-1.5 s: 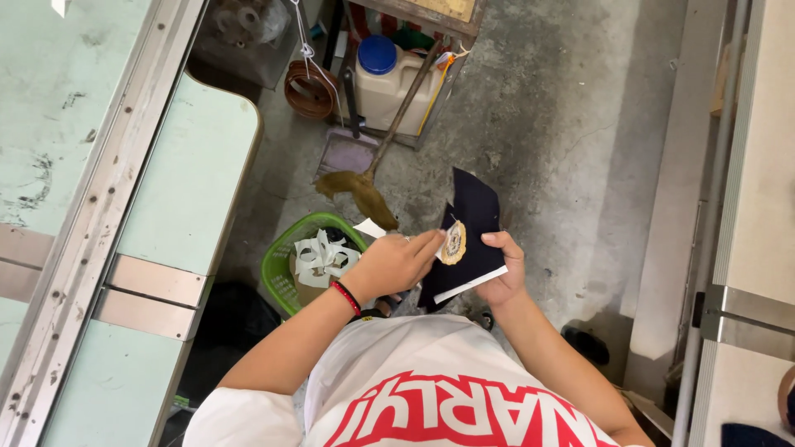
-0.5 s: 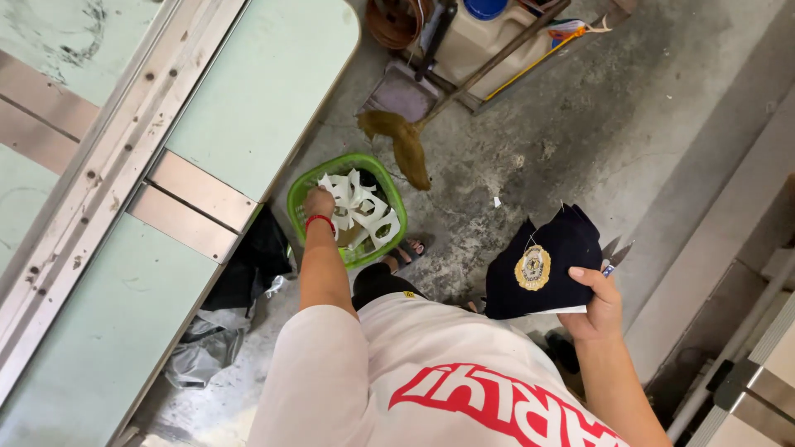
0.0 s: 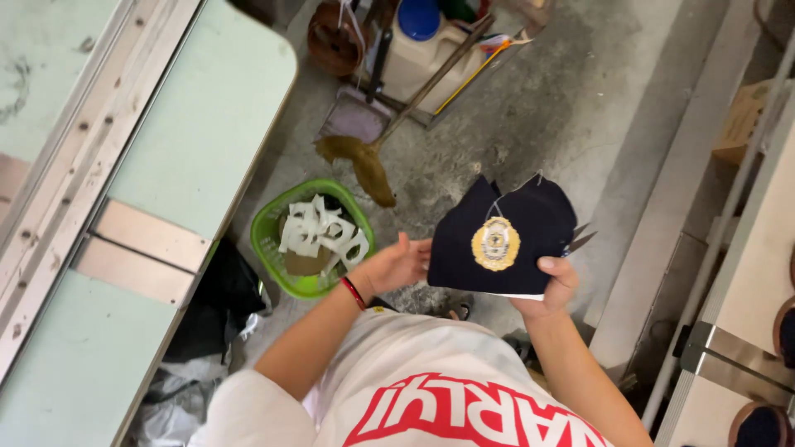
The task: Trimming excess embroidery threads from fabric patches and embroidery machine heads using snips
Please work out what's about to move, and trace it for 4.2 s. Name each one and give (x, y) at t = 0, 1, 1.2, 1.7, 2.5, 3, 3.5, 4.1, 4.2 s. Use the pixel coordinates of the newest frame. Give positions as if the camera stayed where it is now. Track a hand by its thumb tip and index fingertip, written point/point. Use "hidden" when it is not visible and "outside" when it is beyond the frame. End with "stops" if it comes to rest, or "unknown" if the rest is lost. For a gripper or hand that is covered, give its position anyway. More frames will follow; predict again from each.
navy fabric panel with pale gold badge: (503, 241) (480, 272) (477, 276) (477, 281) (488, 277) (503, 217) (518, 218) (499, 226) (501, 224)
thread snips: (576, 242) (565, 282) (555, 286) (564, 287) (550, 243) (532, 273) (571, 279) (585, 259) (587, 258)
white backing sheet: (524, 297) hidden hidden hidden hidden hidden (531, 275) (471, 244) (475, 236)
left hand: (406, 225)/(443, 237) (514, 249)/(513, 249) (518, 247)/(517, 256) (522, 251)/(515, 263) (517, 230)/(510, 244) (521, 209)/(535, 216) (559, 301)/(559, 223) (525, 205)/(532, 214) (522, 202)/(528, 209)
right hand: (537, 266)/(526, 216) (551, 287)/(557, 271) (547, 286)/(547, 273) (554, 290)/(557, 277) (542, 247)/(554, 232) (509, 263)/(544, 231) (585, 248)/(557, 273) (557, 245)/(562, 245) (568, 242)/(569, 245)

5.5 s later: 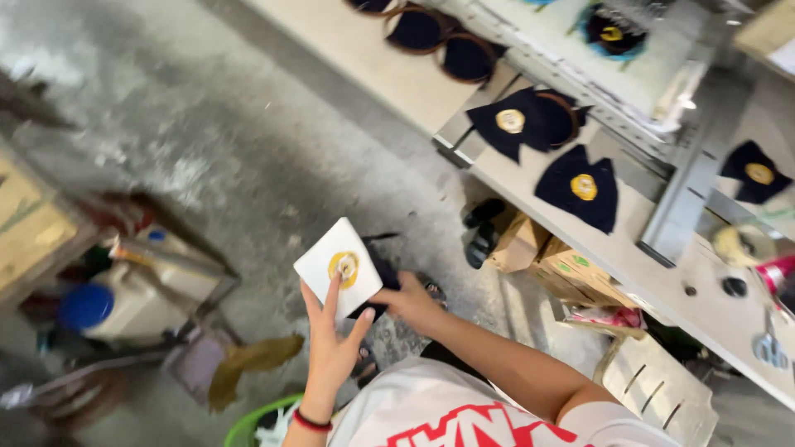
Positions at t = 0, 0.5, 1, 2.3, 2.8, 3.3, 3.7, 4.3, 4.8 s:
navy fabric panel with gold badge: (370, 283) (387, 287) (445, 274) (432, 279) (419, 301) (376, 322) (327, 316) (447, 193) (503, 131)
thread snips: hidden hidden hidden hidden (413, 260) (370, 279) (358, 281) (509, 183) (565, 111)
white backing sheet: (338, 267) (335, 291) (329, 284) (257, 408) outside outside outside hidden hidden
left hand: (363, 311)/(335, 273) (335, 291)/(342, 312) (326, 302)/(317, 274) (242, 407)/(239, 407) outside outside (320, 318)/(307, 301) (427, 198)/(423, 177) (481, 117)/(491, 106)
right hand: (369, 299)/(378, 292) (363, 338)/(370, 329) (465, 285)/(439, 246) (431, 247)/(437, 258) (398, 275)/(414, 276) (353, 290)/(372, 295) (331, 279)/(339, 295) (496, 184)/(493, 168) (553, 110)/(558, 100)

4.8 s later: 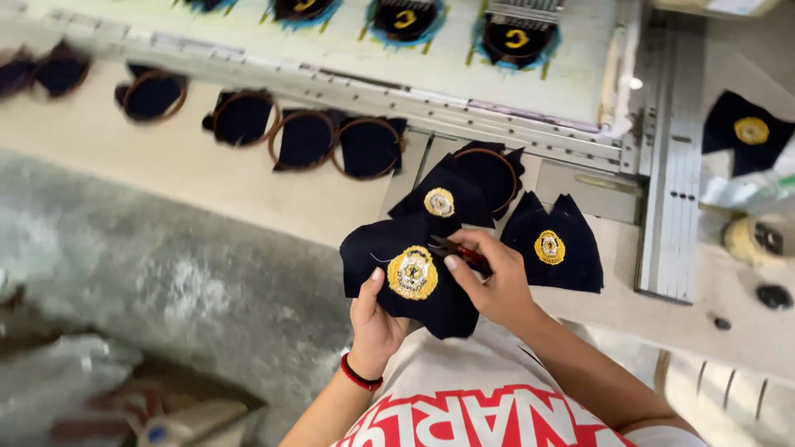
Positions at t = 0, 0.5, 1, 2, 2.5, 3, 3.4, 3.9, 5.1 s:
navy fabric panel with gold badge: (411, 273) (430, 247) (503, 271) (544, 278) (558, 291) (549, 301) (549, 294) (551, 297) (561, 301)
thread snips: (461, 253) (469, 237) (595, 251) (646, 270) (611, 291) (602, 279) (608, 302) (622, 306) (653, 297)
left hand: (381, 269)/(387, 250) (428, 217)/(428, 201) (490, 242)/(483, 226) (515, 275)/(526, 258) (548, 296)/(544, 258) (542, 302)/(539, 273) (541, 301)/(538, 271) (544, 301)/(537, 268) (564, 298)/(568, 287)
right hand: (447, 257)/(449, 242) (457, 234)/(463, 222) (567, 250)/(570, 235) (656, 282)/(666, 249) (610, 305)/(617, 280) (602, 288)/(620, 272) (598, 315)/(624, 294) (614, 312)/(633, 292) (664, 301)/(674, 284)

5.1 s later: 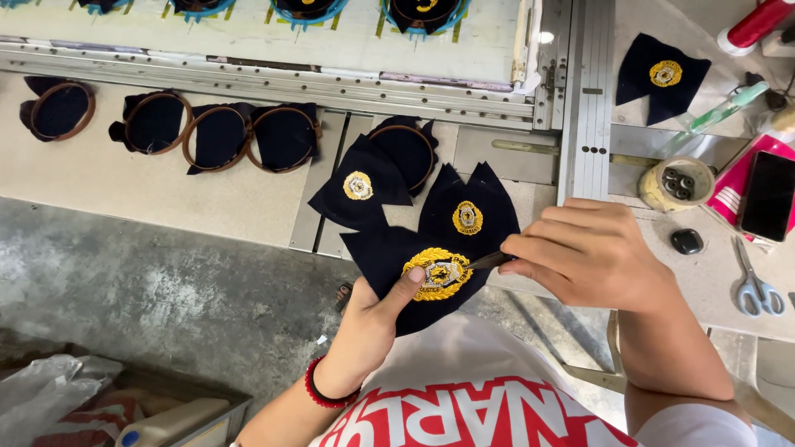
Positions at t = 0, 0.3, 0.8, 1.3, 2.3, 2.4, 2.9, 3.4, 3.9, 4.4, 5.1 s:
navy fabric panel with gold badge: (424, 273) (423, 275) (424, 282) (410, 270) (414, 263) (429, 266) (428, 238) (432, 229) (433, 220) (432, 232) (432, 248)
thread snips: (492, 261) (492, 261) (494, 264) (484, 269) (495, 235) (525, 227) (483, 240) (485, 226) (480, 227) (469, 234) (471, 257)
left hand: (419, 271)/(436, 259) (419, 272)/(435, 259) (417, 280)/(433, 273) (394, 292)/(382, 240) (409, 287)/(402, 240) (406, 286)/(403, 240) (423, 267)/(412, 219) (422, 256)/(413, 211) (425, 241)/(427, 200) (426, 247)/(438, 216) (430, 268)/(442, 233)
right hand: (499, 264)/(512, 246) (500, 265)/(511, 243) (503, 272)/(512, 247) (479, 284)/(498, 248) (476, 251)/(504, 217) (499, 237)/(528, 202) (474, 245)/(499, 221) (476, 236)/(497, 208) (464, 242)/(497, 216) (454, 245)/(483, 223) (457, 270)/(484, 248)

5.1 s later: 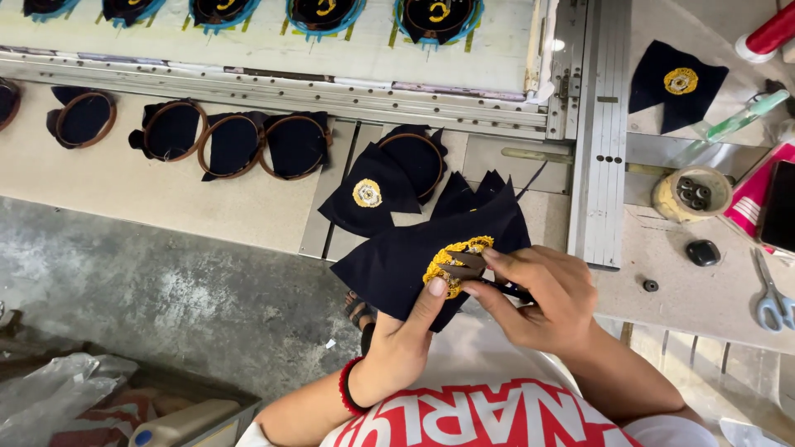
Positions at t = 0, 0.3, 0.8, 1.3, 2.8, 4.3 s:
navy fabric panel with gold badge: (440, 261) (444, 267) (444, 269) (444, 263) (443, 257) (468, 260)
thread snips: (478, 271) (481, 274) (499, 259) (497, 270) (515, 251) (511, 252)
left hand: (437, 281)/(450, 246) (440, 286)/(453, 251) (429, 277)/(450, 241) (417, 268)/(444, 242) (416, 269)/(427, 233) (447, 271)/(459, 260)
right hand: (465, 283)/(492, 262) (479, 289)/(499, 273) (484, 273)/(496, 247) (484, 280)/(502, 254) (504, 281)/(527, 259) (501, 256)/(515, 229)

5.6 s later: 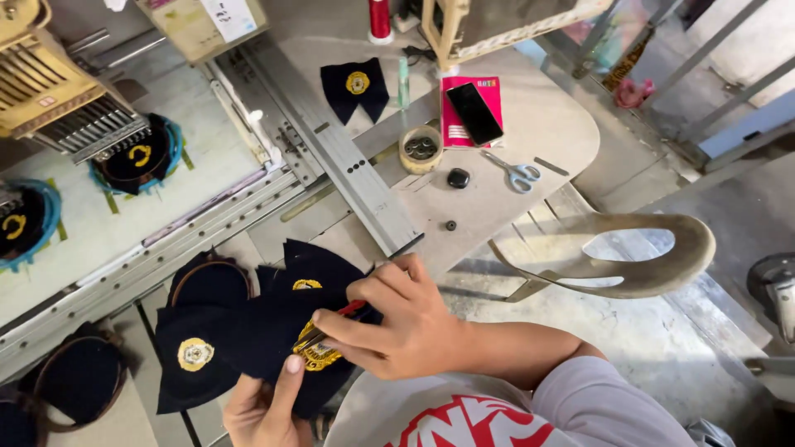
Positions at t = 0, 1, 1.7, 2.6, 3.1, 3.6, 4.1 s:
navy fabric panel with gold badge: (298, 340) (296, 412) outside (273, 425) (265, 427) (267, 428) (272, 443)
thread snips: (330, 325) (324, 380) (254, 429) (291, 404) (283, 410) (277, 411) (288, 414)
left hand: (298, 357)/(276, 333) (295, 433)/(293, 414) outside outside outside outside outside
right hand: (326, 332)/(318, 318) (304, 402)/(300, 381) outside/(230, 433) (280, 432)/(265, 402) (270, 438)/(258, 413) (276, 438)/(257, 412) outside/(272, 427)

